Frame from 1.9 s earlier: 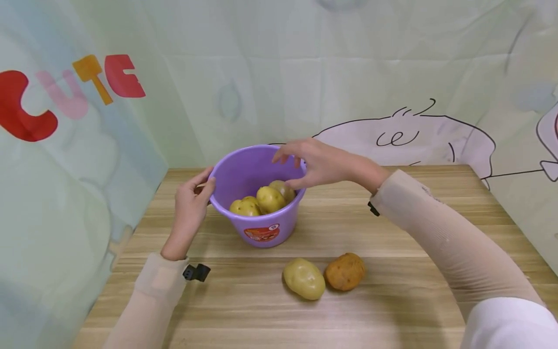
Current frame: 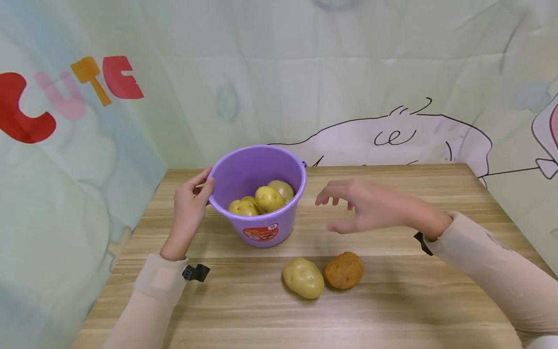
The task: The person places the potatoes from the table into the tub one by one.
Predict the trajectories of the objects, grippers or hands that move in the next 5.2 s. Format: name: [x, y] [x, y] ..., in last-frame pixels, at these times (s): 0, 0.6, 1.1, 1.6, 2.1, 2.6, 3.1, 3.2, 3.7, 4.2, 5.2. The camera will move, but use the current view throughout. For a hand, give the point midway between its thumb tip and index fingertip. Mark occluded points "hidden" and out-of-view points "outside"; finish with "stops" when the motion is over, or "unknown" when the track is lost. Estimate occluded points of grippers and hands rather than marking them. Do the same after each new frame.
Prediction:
orange-brown potato: [344, 270] [344, 270] [344, 270] [344, 270] [344, 271] [343, 271] [343, 272] [344, 271] [343, 265] [346, 253] [353, 223]
right hand: [312, 216] [325, 237] [327, 255] [326, 266] [325, 272] [323, 274] [323, 272] [323, 272] [324, 265] [328, 254] [333, 225]

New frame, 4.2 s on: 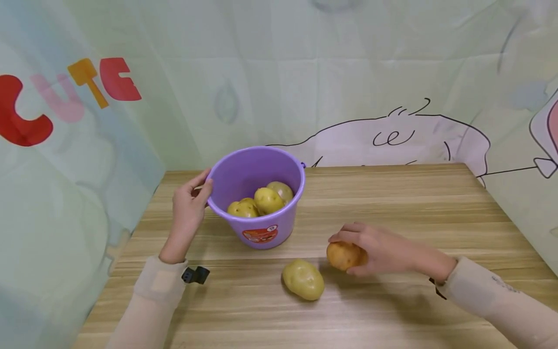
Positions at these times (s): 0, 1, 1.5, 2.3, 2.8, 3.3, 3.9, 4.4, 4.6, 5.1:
orange-brown potato: [346, 254] [352, 224] [345, 205] [326, 174] [312, 164] [295, 161] [283, 162] [275, 174] [251, 189] [251, 189]
right hand: [327, 256] [333, 226] [325, 210] [305, 178] [291, 169] [276, 165] [265, 166] [264, 167] [267, 167] [274, 168]

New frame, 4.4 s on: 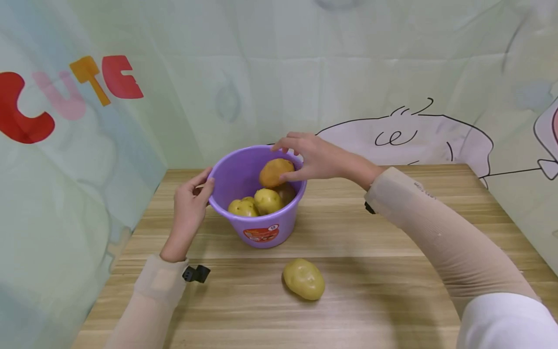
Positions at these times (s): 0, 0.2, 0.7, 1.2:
orange-brown potato: [277, 174] [252, 188] stops
right hand: [266, 166] [269, 166] [276, 168] [283, 169]

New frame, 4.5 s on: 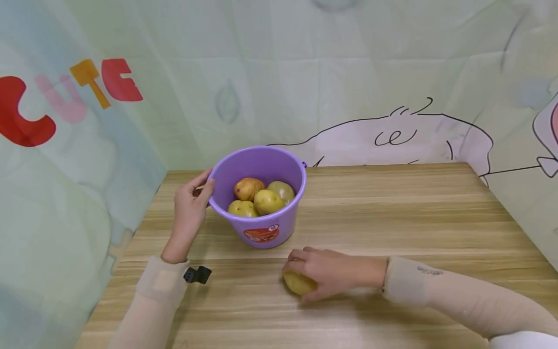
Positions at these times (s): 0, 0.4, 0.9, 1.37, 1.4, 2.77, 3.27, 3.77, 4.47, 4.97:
large pale yellow oblong potato: [303, 279] [303, 280] [304, 281] [307, 272] [308, 271] [330, 232] [334, 217] [330, 197] [314, 171] [300, 163]
right hand: [282, 284] [281, 287] [282, 287] [286, 277] [287, 276] [306, 239] [310, 223] [305, 203] [291, 178] [278, 169]

